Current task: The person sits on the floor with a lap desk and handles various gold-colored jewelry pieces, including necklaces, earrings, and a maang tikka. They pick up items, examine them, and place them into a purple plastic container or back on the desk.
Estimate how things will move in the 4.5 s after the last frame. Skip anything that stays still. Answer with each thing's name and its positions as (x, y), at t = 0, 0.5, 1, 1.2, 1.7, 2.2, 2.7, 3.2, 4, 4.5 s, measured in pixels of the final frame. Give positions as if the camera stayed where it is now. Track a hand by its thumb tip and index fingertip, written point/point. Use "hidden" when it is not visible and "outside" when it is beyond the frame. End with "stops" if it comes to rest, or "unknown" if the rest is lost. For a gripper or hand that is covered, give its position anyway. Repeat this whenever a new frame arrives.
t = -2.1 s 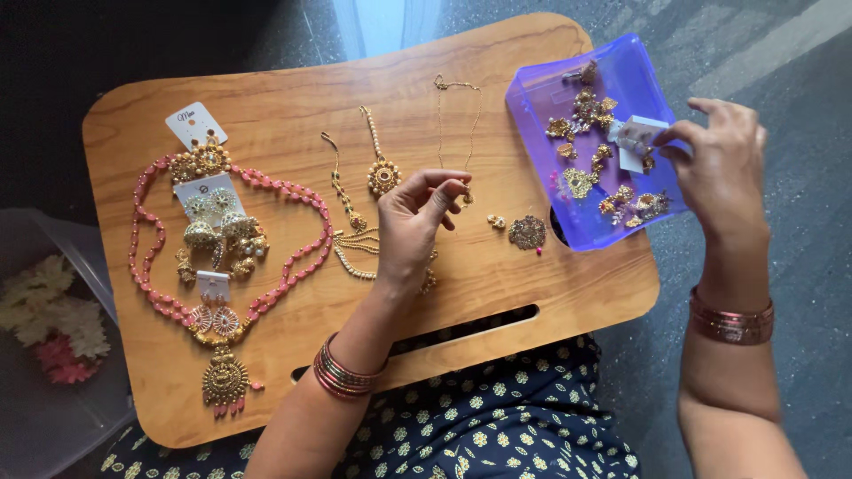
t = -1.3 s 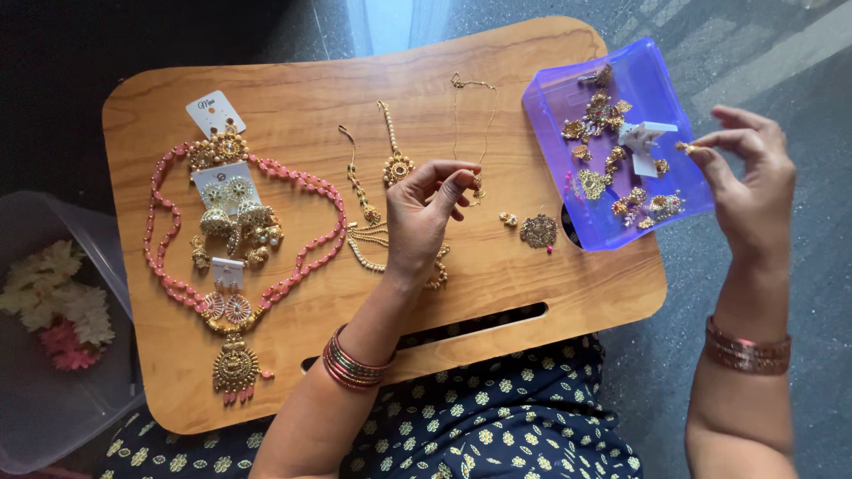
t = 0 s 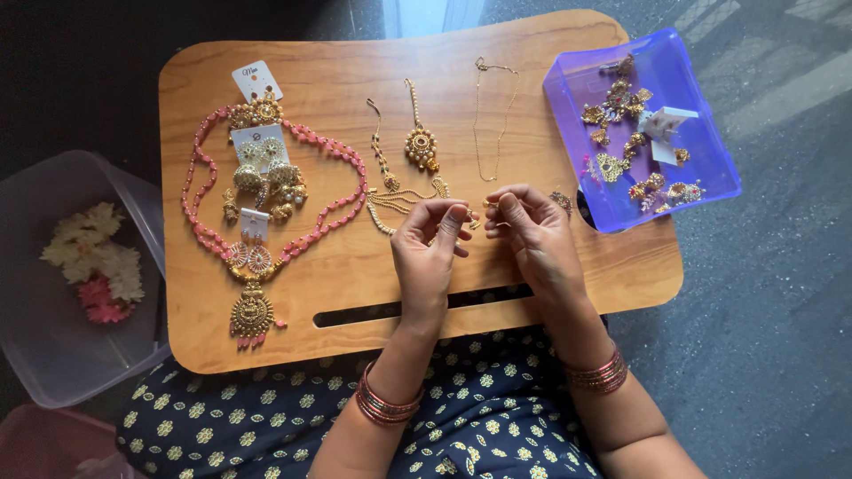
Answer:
small gold jhumka earring: (473, 220) (475, 211) (479, 206) (482, 208) (475, 200) (478, 213) (472, 209) (467, 202) stops
left hand: (460, 208)/(463, 207) (467, 207)/(466, 203) (479, 206)/(477, 200) (472, 202)/(478, 193) (460, 199)/(474, 189) (465, 207)/(473, 201) (470, 207)/(470, 201) (465, 202)/(465, 191) (457, 209)/(459, 189) (455, 205)/(457, 187)
right hand: (510, 197)/(493, 198) (503, 208)/(489, 194) (490, 204)/(485, 195) (495, 198)/(492, 192) (499, 192)/(490, 189) (487, 203)/(483, 197) (486, 205)/(486, 196) (485, 198)/(484, 185) (472, 205)/(481, 202) (474, 202)/(480, 194)

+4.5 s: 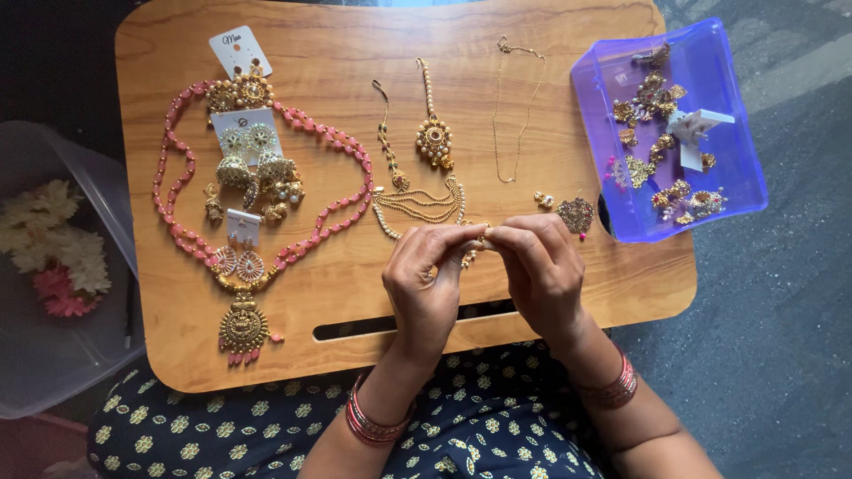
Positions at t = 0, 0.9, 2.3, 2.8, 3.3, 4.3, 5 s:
small gold jhumka earring: hidden hidden hidden hidden (486, 229) (482, 230) (517, 223)
tiny gold earring back: hidden hidden hidden (485, 228) (495, 201) stops
right hand: (490, 234)/(498, 228) (492, 232)/(497, 223) (484, 237)/(496, 225) (492, 231)/(497, 230) (500, 200)/(503, 195) (494, 236)/(491, 221) (524, 226)/(519, 219)

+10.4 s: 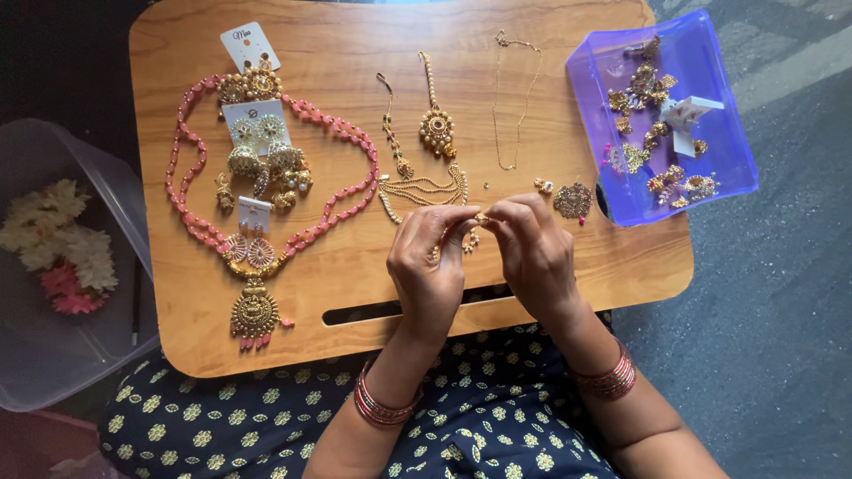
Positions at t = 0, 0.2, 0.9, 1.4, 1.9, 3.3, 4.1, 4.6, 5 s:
small gold jhumka earring: (479, 218) (478, 220) (478, 219) (472, 213) (469, 213) (484, 267) (482, 250) (486, 242) (481, 235)
left hand: (469, 218)/(468, 208) (469, 218)/(466, 207) (470, 219)/(467, 208) (464, 213)/(463, 201) (462, 213)/(461, 205) (430, 269)/(478, 243) (434, 242)/(477, 232) (473, 254)/(480, 226) (466, 241)/(475, 225)
right hand: (487, 217)/(496, 206) (485, 218)/(492, 208) (489, 219)/(494, 212) (516, 202)/(522, 198) (502, 201)/(508, 195) (534, 234)/(527, 228) (525, 237)/(514, 234) (524, 231)/(514, 227) (519, 228)/(510, 223)

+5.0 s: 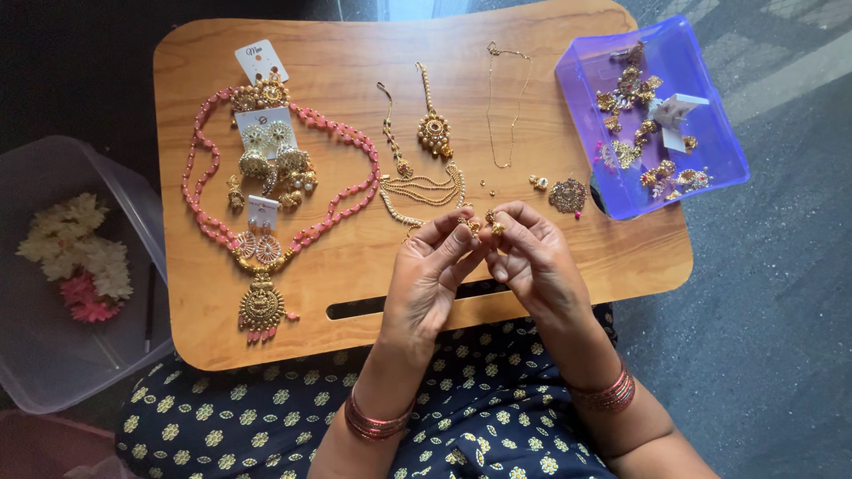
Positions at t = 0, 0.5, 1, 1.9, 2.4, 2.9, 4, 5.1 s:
small gold jhumka earring: (474, 226) (480, 224) (472, 227) (476, 233) (483, 228) (480, 223) (485, 226) (487, 209)
tiny gold earring back: (491, 194) (491, 194) (491, 194) (491, 194) (491, 194) (491, 194) (501, 195) (503, 222)
left hand: (460, 231)/(468, 218) (467, 228)/(476, 215) (465, 226)/(469, 209) (463, 228)/(477, 215) (486, 239)/(477, 215) (481, 232)/(474, 215) (482, 232)/(479, 218) (485, 214)/(479, 204)
right hand: (509, 219)/(501, 215) (509, 216)/(503, 216) (505, 224)/(506, 218) (501, 230)/(499, 223) (494, 230)/(496, 223) (538, 195)/(540, 188) (504, 193)/(509, 191) (516, 212)/(511, 205)

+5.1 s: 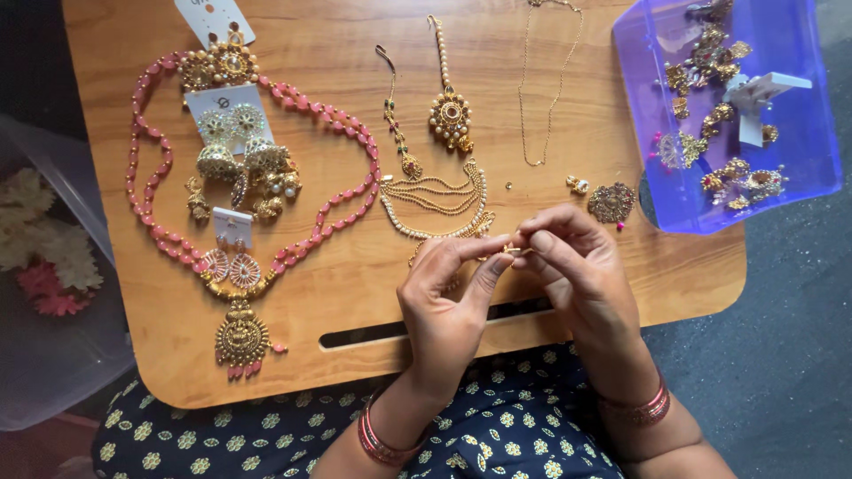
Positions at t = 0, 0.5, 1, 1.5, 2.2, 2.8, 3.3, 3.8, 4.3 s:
tiny gold earring back: (523, 241) (530, 245) (533, 247) (537, 245) (520, 256) (520, 258) (520, 258) (510, 249) hidden
right hand: (542, 239)/(536, 228) (546, 247)/(539, 233) (550, 247)/(540, 237) (550, 251)/(546, 238) (530, 261)/(528, 260) (534, 263)/(534, 261) (530, 261)/(530, 259) (526, 261)/(524, 251) (523, 265)/(518, 251)

